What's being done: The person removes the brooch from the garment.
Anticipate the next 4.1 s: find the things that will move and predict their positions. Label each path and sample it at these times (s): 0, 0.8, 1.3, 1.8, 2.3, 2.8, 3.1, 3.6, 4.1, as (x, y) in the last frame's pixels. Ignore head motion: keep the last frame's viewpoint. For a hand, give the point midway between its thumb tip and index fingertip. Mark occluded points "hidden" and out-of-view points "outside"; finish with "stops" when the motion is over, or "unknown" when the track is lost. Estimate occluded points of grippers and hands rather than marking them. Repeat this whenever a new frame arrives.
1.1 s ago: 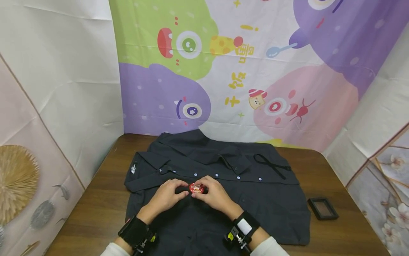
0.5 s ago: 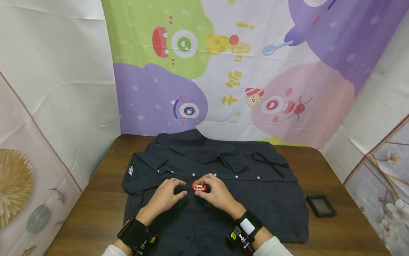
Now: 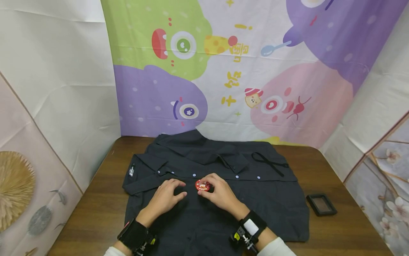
red oval brooch: (203, 186) (212, 180) (220, 177) (226, 177) (231, 176) (240, 175) (243, 175) (249, 176) (257, 178)
right hand: (197, 184) (207, 179) (214, 176) (220, 176) (225, 175) (233, 174) (236, 174) (242, 175) (249, 177)

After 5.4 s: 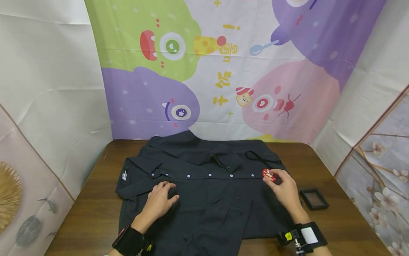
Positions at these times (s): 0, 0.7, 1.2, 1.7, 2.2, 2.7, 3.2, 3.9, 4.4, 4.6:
red oval brooch: (269, 175) (280, 177) (286, 179) (296, 181) (303, 185) (305, 186) (311, 189) (316, 191) (318, 194) (317, 194)
right hand: (261, 173) (271, 175) (277, 175) (287, 178) (293, 181) (296, 182) (301, 185) (307, 187) (307, 189) (307, 191)

